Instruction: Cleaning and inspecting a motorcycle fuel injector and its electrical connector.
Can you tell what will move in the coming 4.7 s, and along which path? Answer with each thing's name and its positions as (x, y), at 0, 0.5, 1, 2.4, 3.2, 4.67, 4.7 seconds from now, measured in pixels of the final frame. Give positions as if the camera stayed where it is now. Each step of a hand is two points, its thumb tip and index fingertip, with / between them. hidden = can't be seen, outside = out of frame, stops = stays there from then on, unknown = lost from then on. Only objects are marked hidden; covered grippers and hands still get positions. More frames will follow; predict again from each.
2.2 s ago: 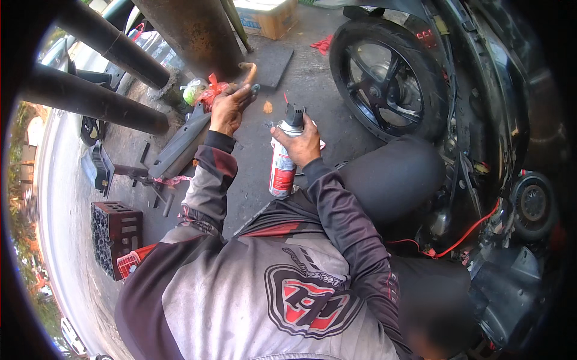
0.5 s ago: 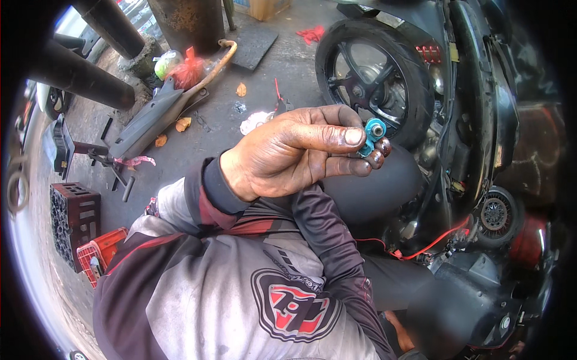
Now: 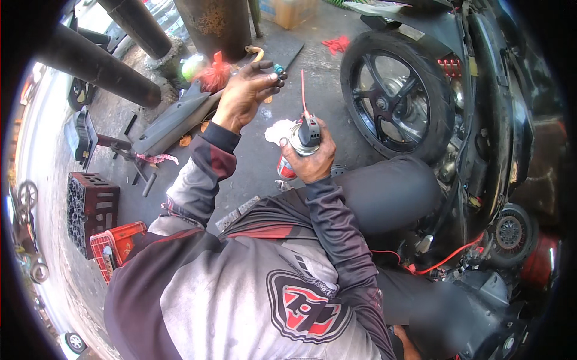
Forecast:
teal fuel injector: (279, 70) (279, 71) (278, 71) (237, 86) (242, 92) stops
red and white spray can: (298, 148) (291, 152) (291, 151) (261, 151) (267, 155) stops
left hand: (276, 75)/(274, 63) (276, 75)/(272, 66) (276, 78)/(272, 64) (240, 93)/(234, 86) (239, 97)/(237, 91) stops
right hand: (287, 140)/(306, 119) (279, 149)/(295, 124) (278, 150)/(294, 124) (287, 110)/(278, 111) (256, 135)/(270, 123) stops

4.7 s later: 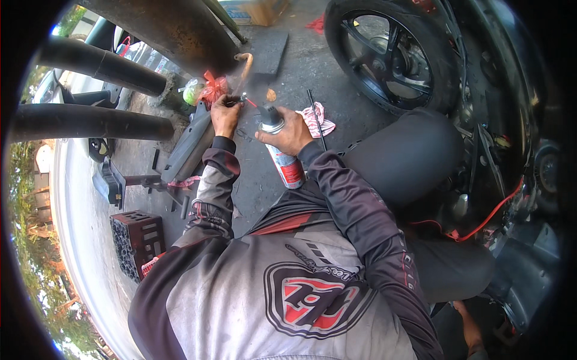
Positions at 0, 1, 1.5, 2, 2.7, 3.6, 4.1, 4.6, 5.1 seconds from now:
teal fuel injector: (243, 98) (237, 82) hidden hidden hidden (515, 241) (509, 259) (507, 260) (505, 262)
red and white spray can: (282, 151) (282, 143) (307, 78) outside (380, 316) hidden hidden hidden hidden
red and white patterned rag: hidden hidden (491, 233) (491, 233) (491, 233) (525, 279) (516, 251) (510, 260) (500, 256)
left hand: (240, 102)/(238, 99) (233, 87)/(232, 83) (228, 79)/(233, 70) (272, 95)/(275, 89) (289, 105)/(293, 96) (515, 237)/(516, 217) (507, 252)/(512, 249) (508, 246)/(519, 248) (503, 247)/(516, 254)
right hand: (257, 135)/(269, 119) (263, 122)/(276, 103) (372, 170)/(460, 119) outside (449, 321)/(447, 330) (523, 297)/(525, 285) (527, 265)/(527, 255) (519, 262)/(522, 262) (514, 265)/(515, 260)

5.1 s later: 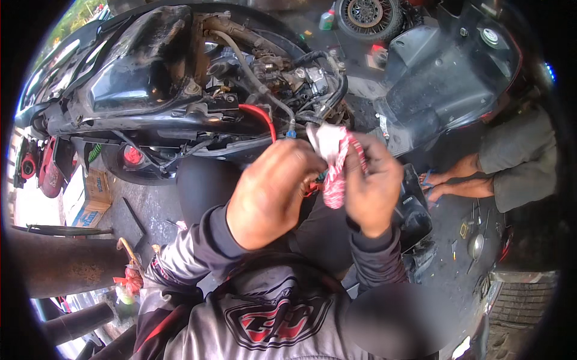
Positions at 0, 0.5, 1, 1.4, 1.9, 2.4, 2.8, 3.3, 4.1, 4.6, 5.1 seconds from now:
teal fuel injector: (318, 178) (321, 166) (316, 166) (311, 166) (305, 162) (297, 158) (307, 169) (308, 141) hidden hidden (365, 207)
red and white patterned rag: (335, 162) (363, 155) (327, 183) (350, 163) (330, 171) (337, 179) (335, 175) (323, 157) (319, 168) (362, 206) (405, 194)
left hand: (300, 174)/(315, 159) (301, 159)/(308, 153) (289, 167)/(304, 162) (291, 158)/(297, 155) (297, 168)/(303, 165) (280, 154)/(276, 141) (292, 168)/(289, 152) (306, 160)/(295, 139) (320, 184)/(318, 167) (360, 186)/(362, 164) (345, 207)/(351, 189)
right hand: (358, 143)/(355, 138) (394, 159)/(386, 138) (334, 183)/(342, 166) (375, 151)/(372, 135) (316, 187)/(323, 173) (333, 184)/(348, 174) (323, 194)/(327, 182) (331, 148)/(333, 128) (348, 174)/(354, 141) (383, 187)/(382, 170) (409, 175)/(401, 168)

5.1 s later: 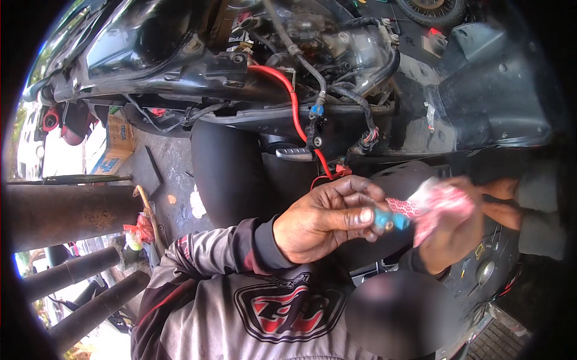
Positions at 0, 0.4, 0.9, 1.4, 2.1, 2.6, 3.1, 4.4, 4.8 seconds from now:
teal fuel injector: (388, 220) (371, 203) (390, 151) (374, 138) (332, 131) (314, 128) (316, 130) (365, 136) (322, 139)
red and white patterned rag: (437, 207) (397, 118) stops
black injector cap on fuel hose: (314, 134) (314, 134) (314, 134) (295, 132) (301, 129) (300, 131) (310, 130) (350, 135) (314, 134)
left hand: (364, 214)/(378, 193) (345, 197)/(356, 182) (322, 163)/(291, 122) (297, 157)/(282, 128) (303, 153)/(285, 135) (308, 153)/(290, 122) (312, 154)/(297, 127) (344, 165)/(342, 127) (317, 162)/(306, 122)
right hand: (450, 202)/(443, 185) (402, 208)/(415, 153) (391, 174)/(390, 135) (384, 164)/(380, 118) (338, 140)/(345, 108) (323, 140)/(324, 120) (327, 141)/(326, 121) (371, 141)/(376, 126) (447, 130)/(448, 116)

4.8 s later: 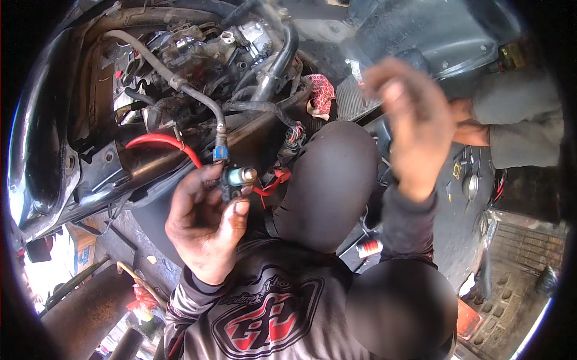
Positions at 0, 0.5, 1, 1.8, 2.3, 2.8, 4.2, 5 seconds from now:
teal fuel injector: (239, 176) (215, 191) (211, 196) (212, 198) (184, 199) (168, 198) (176, 198) (199, 204)
red and white patterned rag: (319, 94) (319, 94) (319, 94) (400, 51) (347, 71) (337, 73) (337, 73) (339, 68)
black injector cap on fuel hose: (226, 179) (206, 193) (206, 197) (208, 197) (180, 195) (166, 191) (174, 192) (197, 195)
small silver squeeze tube: (355, 70) (355, 70) (370, 58) (352, 74) hidden hidden hidden hidden
left hand: (244, 205)/(214, 166) (208, 218)/(190, 176) (207, 221)/(184, 184) (214, 224)/(187, 187) (176, 224)/(156, 181) (151, 208)/(157, 188) (170, 222)/(162, 183) (204, 224)/(174, 189)
right hand: (379, 97)/(376, 79) (391, 92)/(390, 89) (375, 72)/(377, 68) (409, 59)/(405, 51) (375, 82)/(376, 71) (417, 148)/(418, 139) (398, 179)/(400, 183) (350, 76)/(350, 70)

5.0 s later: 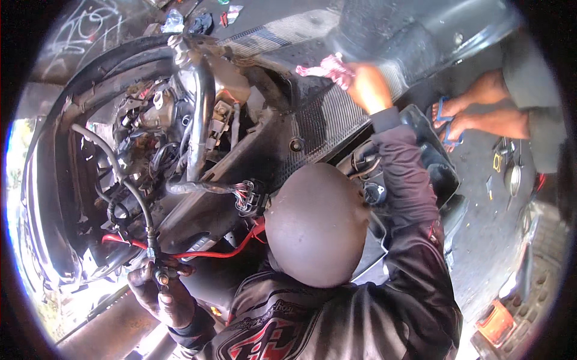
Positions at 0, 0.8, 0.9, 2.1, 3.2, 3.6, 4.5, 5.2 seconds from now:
teal fuel injector: (161, 274) (164, 278) (162, 276) (102, 245) (130, 251) (121, 251) (123, 247) (154, 278)
red and white patterned rag: (328, 69) (345, 69) (350, 63) (335, 75) stops
black injector cap on fuel hose: (157, 270) (160, 273) (159, 271) (93, 242) (121, 250) (111, 249) (114, 247) (150, 278)
thin screwdriver: hidden hidden hidden (339, 227) (341, 209) (332, 203) (315, 196) hidden
left hand: (162, 294)/(144, 262) (168, 297)/(146, 262) (164, 296)/(143, 259) (106, 253)/(95, 234) (115, 268)/(119, 244) (107, 267)/(115, 243) (107, 265)/(113, 244) (137, 293)/(138, 270)
right hand: (343, 76)/(344, 68) (340, 77)/(350, 68) (341, 73)/(349, 60) (331, 248)/(333, 240) (336, 230)/(338, 227) (337, 227)/(337, 227) (321, 214)/(326, 207) (308, 157)/(305, 147)

